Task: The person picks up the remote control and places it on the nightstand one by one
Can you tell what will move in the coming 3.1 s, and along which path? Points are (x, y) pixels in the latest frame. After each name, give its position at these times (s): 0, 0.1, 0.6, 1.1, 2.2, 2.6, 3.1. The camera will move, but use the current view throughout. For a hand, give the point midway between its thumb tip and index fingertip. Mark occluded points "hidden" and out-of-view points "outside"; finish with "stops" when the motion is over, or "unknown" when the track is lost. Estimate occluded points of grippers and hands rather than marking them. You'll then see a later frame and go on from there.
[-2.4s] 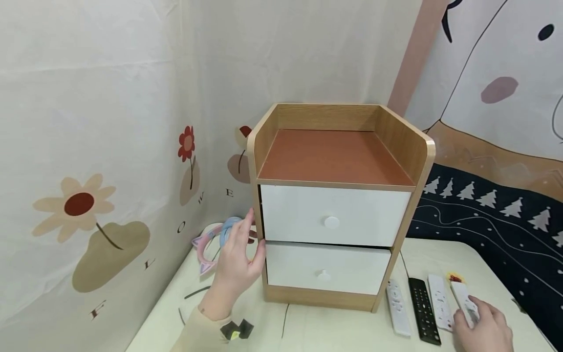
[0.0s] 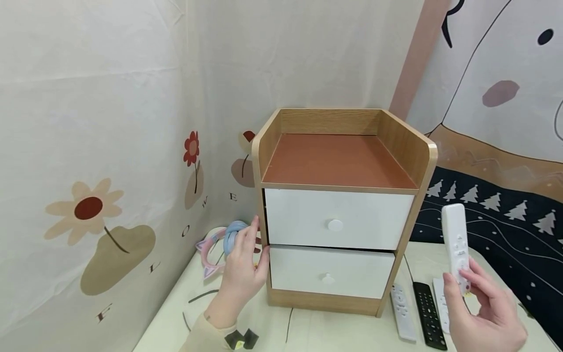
white remote control: (457, 248) (444, 241) (391, 204) (369, 188) (320, 161) (314, 157) hidden
right hand: (449, 271) (439, 268) (392, 231) (371, 211) (316, 176) (313, 170) unknown

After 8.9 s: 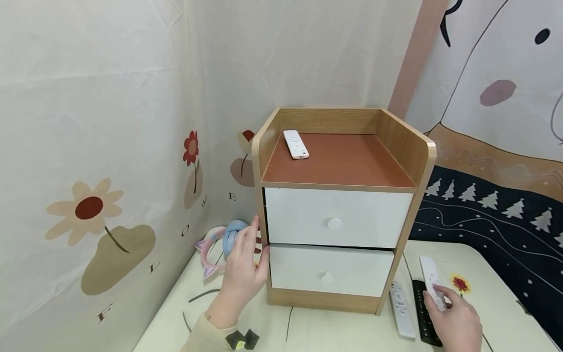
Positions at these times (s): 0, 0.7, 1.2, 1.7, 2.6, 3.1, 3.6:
white remote control: (434, 284) (440, 254) (400, 216) (360, 180) (343, 169) (333, 158) hidden
right hand: (427, 293) (433, 272) (396, 238) (359, 201) (340, 180) (327, 169) unknown

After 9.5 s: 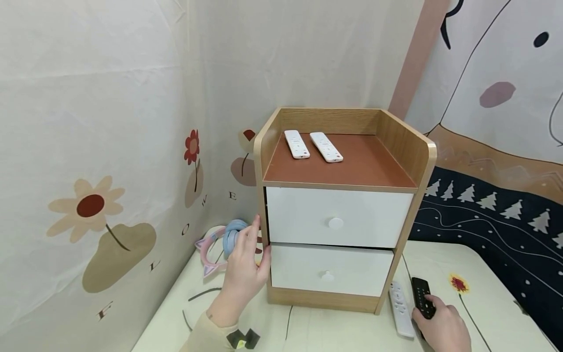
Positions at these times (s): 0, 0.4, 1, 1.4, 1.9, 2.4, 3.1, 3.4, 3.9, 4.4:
black remote control: (425, 304) (425, 294) (420, 273) (425, 261) (402, 233) (385, 197) (370, 175) (368, 170) (360, 158) hidden
right hand: (420, 308) (418, 299) (413, 274) (418, 267) (396, 243) (378, 206) (365, 184) (364, 175) (356, 166) unknown

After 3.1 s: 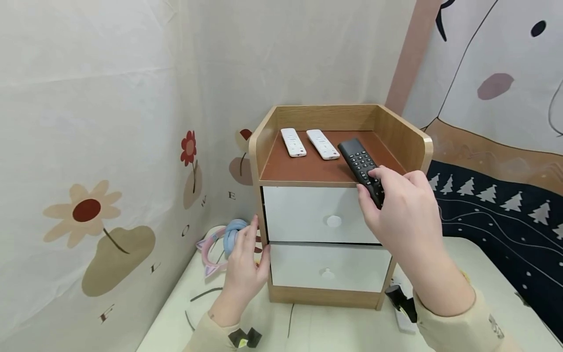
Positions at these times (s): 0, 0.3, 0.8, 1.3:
black remote control: (365, 172) (363, 167) (356, 155) hidden
right hand: (361, 182) (360, 172) (352, 163) unknown

